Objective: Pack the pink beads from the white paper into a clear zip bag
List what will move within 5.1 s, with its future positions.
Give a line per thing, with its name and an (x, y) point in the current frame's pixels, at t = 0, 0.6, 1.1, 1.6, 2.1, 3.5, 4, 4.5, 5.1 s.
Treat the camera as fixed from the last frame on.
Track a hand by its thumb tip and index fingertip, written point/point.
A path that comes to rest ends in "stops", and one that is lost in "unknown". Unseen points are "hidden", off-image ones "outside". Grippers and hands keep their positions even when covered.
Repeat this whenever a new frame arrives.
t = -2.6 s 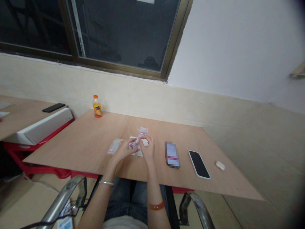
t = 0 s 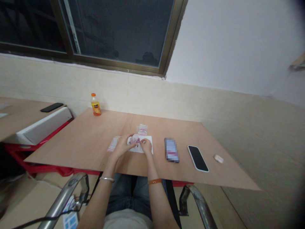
clear zip bag: (133, 140) (133, 140) (134, 141) (134, 141) (133, 141) (126, 138) (126, 138) (126, 139) (131, 140)
left hand: (136, 143)/(134, 135) (137, 143)/(135, 135) (137, 146)/(136, 137) (137, 145)/(136, 136) (136, 144)/(135, 136) (131, 141)/(128, 134) (132, 142)/(129, 135) (132, 142)/(130, 135) (134, 142)/(133, 135)
right hand: (141, 140)/(143, 139) (140, 142)/(140, 143) (147, 138)/(146, 137) (145, 136)/(142, 135) (143, 145)/(141, 142) (130, 182)/(128, 172) (134, 191)/(132, 185) (133, 189)/(132, 187) (136, 140)/(134, 140)

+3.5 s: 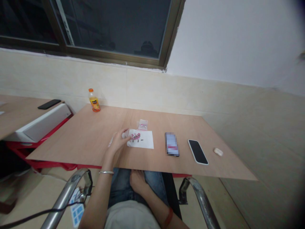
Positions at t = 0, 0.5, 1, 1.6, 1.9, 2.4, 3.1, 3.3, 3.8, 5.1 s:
clear zip bag: (126, 134) (127, 134) (127, 135) (131, 136) (132, 136) (132, 135) (135, 135) (136, 135) (137, 135) (141, 135)
pink bead: (142, 140) (142, 140) (142, 140) (142, 139) (142, 139) (142, 139) (147, 132) (147, 128) (140, 132) hidden
left hand: (131, 136)/(128, 129) (132, 137)/(129, 131) (132, 137)/(130, 130) (135, 138)/(133, 131) (135, 139)/(134, 131) (137, 138)/(134, 129) (139, 137)/(136, 129) (140, 138)/(137, 129) (141, 138)/(138, 130) (139, 133)/(138, 134)
right hand: (132, 175)/(129, 166) (135, 184)/(133, 178) (135, 182)/(134, 179) (136, 136)/(134, 136) (138, 132)/(137, 129) (143, 141)/(142, 138) (149, 134)/(146, 133) (149, 130)/(147, 129) (142, 133)/(140, 132) (149, 130)/(149, 126)

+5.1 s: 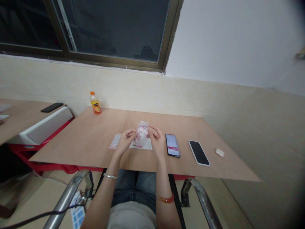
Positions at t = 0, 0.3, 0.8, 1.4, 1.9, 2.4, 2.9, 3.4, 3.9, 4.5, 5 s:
right hand: (149, 131)/(150, 127) (150, 130)/(150, 127) (146, 133)/(145, 132) (147, 132)/(145, 134) (144, 133)/(143, 133) (144, 134)/(143, 134) (143, 135)/(143, 134) (144, 135)/(144, 133) (144, 136)/(143, 135) (144, 135)/(144, 136) (145, 135)/(146, 136)

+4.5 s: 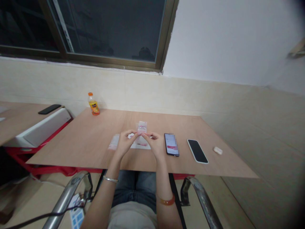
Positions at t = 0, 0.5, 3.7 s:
clear zip bag: (142, 139) (141, 140) (143, 126)
left hand: (140, 134)/(140, 135) (140, 134)/(139, 135) (129, 125)/(127, 126)

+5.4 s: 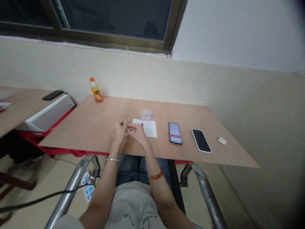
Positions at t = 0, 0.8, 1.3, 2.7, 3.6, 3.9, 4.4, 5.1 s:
clear zip bag: (126, 129) (139, 126) (139, 126) (140, 126) stops
right hand: (127, 130)/(125, 128) (140, 122)/(140, 124) (140, 122)/(139, 124) (141, 122)/(139, 124) (141, 123)/(139, 125) stops

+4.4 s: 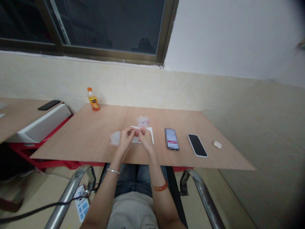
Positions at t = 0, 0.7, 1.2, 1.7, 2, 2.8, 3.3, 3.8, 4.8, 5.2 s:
clear zip bag: (136, 132) (138, 133) (136, 132) (135, 132) (135, 133) (139, 134) (138, 136) (138, 137) (127, 131) (129, 132)
left hand: (137, 130)/(138, 132) (137, 129)/(139, 131) (136, 130)/(135, 129) (137, 133)/(138, 129) (134, 135)/(139, 131) (141, 143)/(139, 125) (138, 143)/(141, 128) (140, 145)/(144, 130) (133, 133)/(130, 125) (133, 135)/(131, 127)
right hand: (138, 130)/(136, 133) (139, 130)/(137, 133) (140, 131)/(138, 134) (138, 132)/(137, 135) (138, 133)/(138, 136) (143, 134)/(143, 136) (143, 136)/(142, 139) (144, 133)/(143, 139) (140, 135)/(140, 135) (139, 135)/(139, 135)

